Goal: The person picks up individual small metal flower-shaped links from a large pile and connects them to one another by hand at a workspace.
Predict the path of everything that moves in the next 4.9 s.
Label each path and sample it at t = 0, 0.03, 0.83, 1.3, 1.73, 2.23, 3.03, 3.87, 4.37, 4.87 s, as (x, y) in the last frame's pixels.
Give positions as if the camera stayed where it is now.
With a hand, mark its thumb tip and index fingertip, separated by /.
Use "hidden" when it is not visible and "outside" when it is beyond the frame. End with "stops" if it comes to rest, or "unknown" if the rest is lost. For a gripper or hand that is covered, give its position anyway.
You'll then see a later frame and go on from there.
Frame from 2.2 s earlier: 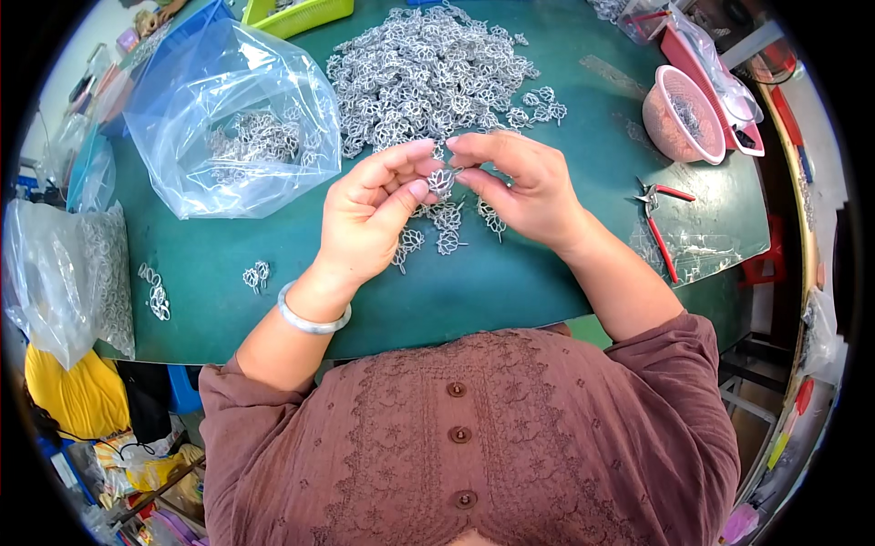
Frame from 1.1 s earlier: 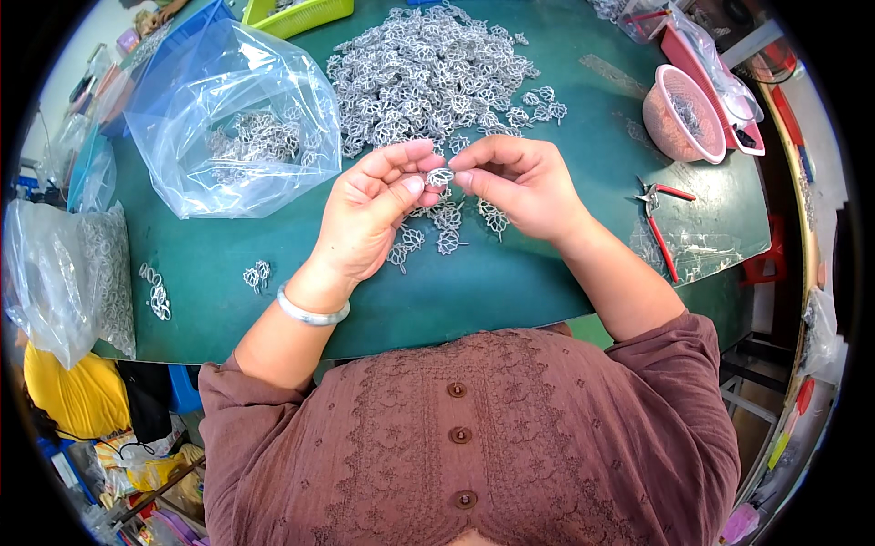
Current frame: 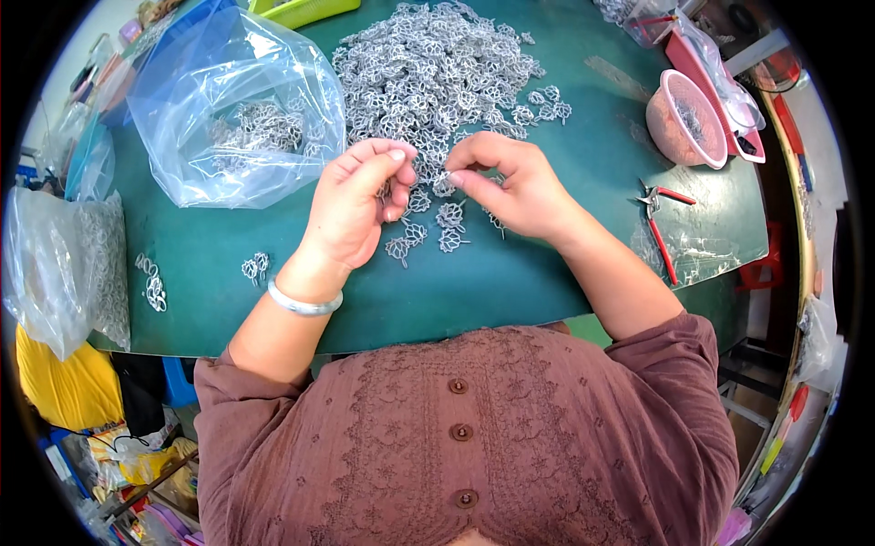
silver metal flower link: (443, 184) (443, 181) (440, 175) (442, 174) (444, 174) (440, 162) (442, 165) (437, 176) stops
left hand: (393, 150)/(409, 153) (398, 153)/(413, 159) (432, 177)/(438, 178) (438, 188)/(441, 183) (440, 194)/(441, 186) (422, 175)/(426, 167) (424, 173)/(432, 156) (421, 163)/(428, 176) (427, 166)/(430, 178) (429, 169)/(435, 178)
right hand: (458, 183)/(453, 175) (459, 181)/(456, 173) (456, 190)/(452, 154) (459, 189)/(447, 137) (457, 188)/(448, 140) (465, 170)/(459, 142) (467, 171)/(461, 153) (455, 175)/(442, 163) stops

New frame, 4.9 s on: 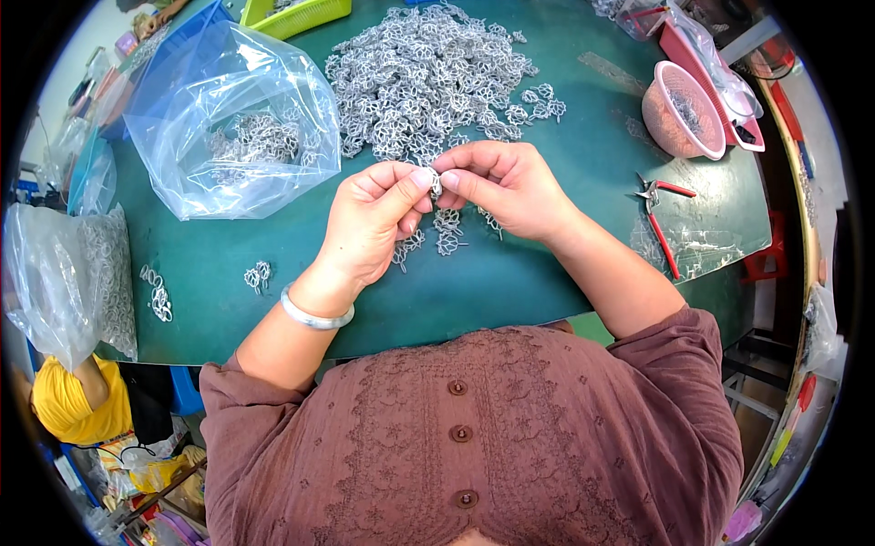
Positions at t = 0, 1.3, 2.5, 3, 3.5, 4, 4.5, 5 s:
silver metal flower link: (433, 183) (435, 170) (438, 172) (433, 163) stops
left hand: (423, 173)/(430, 182) (433, 189)/(432, 183) (430, 190)/(432, 177) (415, 176)/(422, 167) (408, 170)/(424, 164) (412, 172)/(426, 157) (420, 177)/(427, 154) (426, 178)/(428, 153)
right hand: (449, 176)/(433, 170) (454, 179)/(451, 173) (453, 170)/(443, 169) (464, 151)/(451, 141) (462, 160)/(452, 157) (466, 160)/(458, 153) (466, 164)/(460, 153) (464, 167)/(461, 161)

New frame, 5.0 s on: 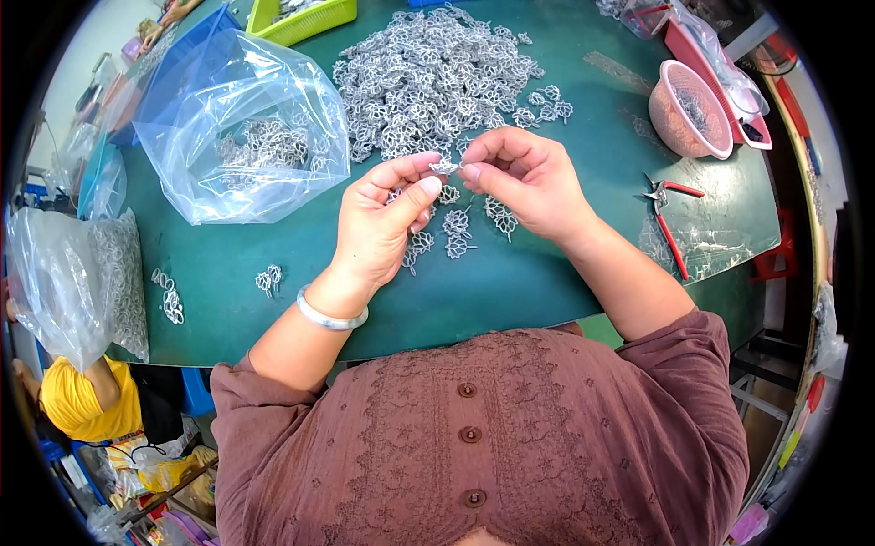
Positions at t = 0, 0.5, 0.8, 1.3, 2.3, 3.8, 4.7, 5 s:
silver metal flower link: (448, 194) (448, 194) (448, 194) (448, 194) hidden (450, 173) (433, 191) (454, 205)
left hand: (434, 182)/(436, 158) (432, 180)/(435, 154) (429, 181)/(434, 150) (426, 178)/(435, 148) (332, 126)/(326, 98) (452, 195)/(451, 185) (424, 194)/(441, 181) (434, 207)/(451, 191)
right hand: (472, 171)/(469, 164) (471, 179)/(466, 166) (471, 181)/(464, 148) (465, 194)/(455, 156) (465, 195)/(462, 192) (469, 182)/(460, 164) (481, 208)/(472, 201) (477, 200)/(473, 199)

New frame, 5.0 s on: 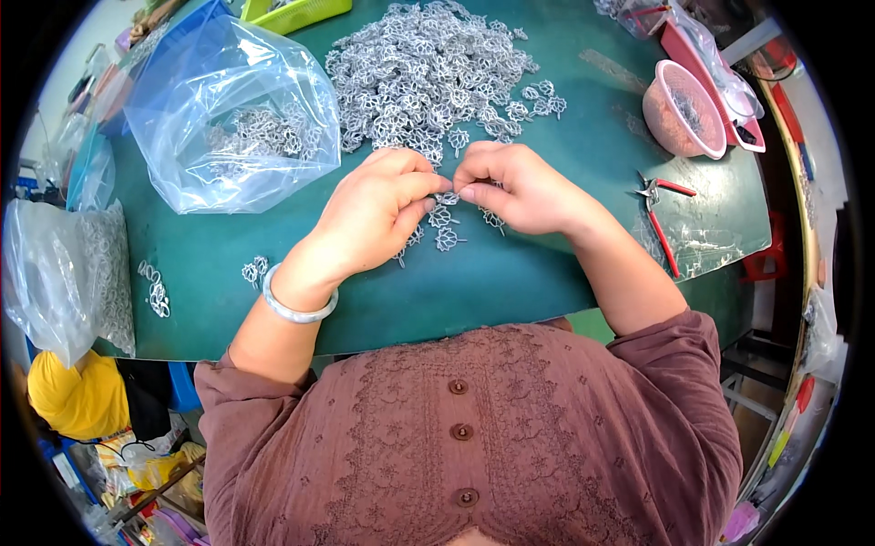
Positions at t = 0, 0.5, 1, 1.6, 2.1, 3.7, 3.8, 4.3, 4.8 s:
silver metal flower link: (444, 197) (440, 167) (443, 175) (442, 175) (443, 173) (437, 171) stops
left hand: (423, 199)/(441, 183) (434, 185)/(440, 180) (442, 191)/(441, 186) (440, 184)/(443, 183) (431, 171)/(442, 182) (441, 189)/(433, 192) (441, 190)/(434, 192) (444, 192)/(440, 196) (435, 175)/(439, 177)
right hand: (468, 193)/(463, 192) (462, 187)/(448, 161) (456, 191)/(437, 160) (452, 192)/(435, 167) (454, 186)/(436, 170) (464, 174)/(458, 168) (464, 174)/(458, 168) (462, 174)/(461, 171) (463, 181)/(457, 166)

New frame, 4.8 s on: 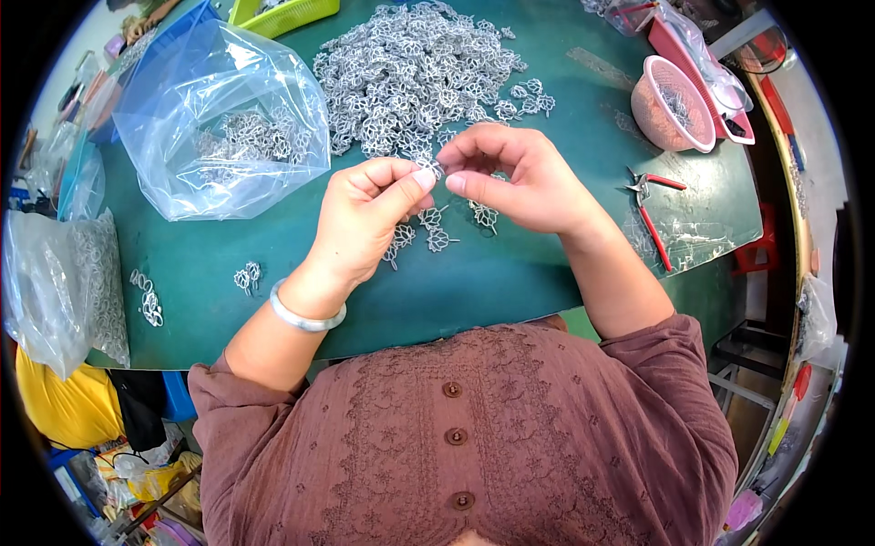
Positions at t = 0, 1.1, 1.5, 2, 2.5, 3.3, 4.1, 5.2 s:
left hand: (426, 176)/(431, 178) (412, 166)/(430, 180) (414, 168)/(431, 178) (424, 182)/(429, 183) (424, 183)/(425, 181) (412, 163)/(426, 158) (436, 188)/(431, 137) (428, 178)/(424, 129)
right hand: (455, 181)/(448, 166) (447, 179)/(443, 168) (447, 181)/(447, 167) (453, 181)/(451, 163) (458, 175)/(455, 158) (465, 163)/(457, 154) (465, 167)/(464, 158) (461, 171)/(456, 146)

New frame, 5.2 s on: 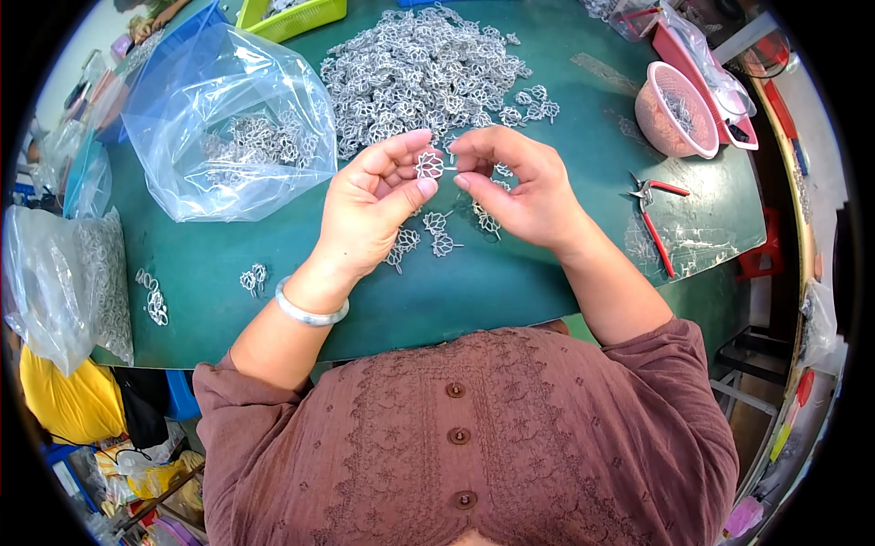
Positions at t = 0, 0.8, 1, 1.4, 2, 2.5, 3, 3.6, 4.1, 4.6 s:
silver metal flower link: (435, 222) (432, 211) (436, 194) (442, 178) (442, 178) (441, 177) (482, 174) hidden hidden hidden
silver metal flower link: (442, 244) (442, 244) (442, 244) (442, 244) (442, 244) (442, 244) (442, 244) (444, 186) (443, 179) (434, 172)
left hand: (433, 184)/(429, 135) (286, 120)/(279, 93) (402, 181)/(414, 152) (422, 176)/(436, 178) (426, 172)/(436, 179) (428, 175)/(438, 179) (425, 184)/(424, 187) (428, 185)/(436, 194) (429, 179)/(433, 179) (429, 181)/(429, 178)
right hand: (466, 176)/(460, 152) (463, 206)/(457, 201) (459, 196)/(457, 195) (461, 177)/(449, 181) (453, 170)/(438, 183) (456, 165)/(444, 178) (472, 193)/(468, 183) (464, 190)/(462, 180) (464, 186)/(465, 177) (476, 161)/(482, 143)

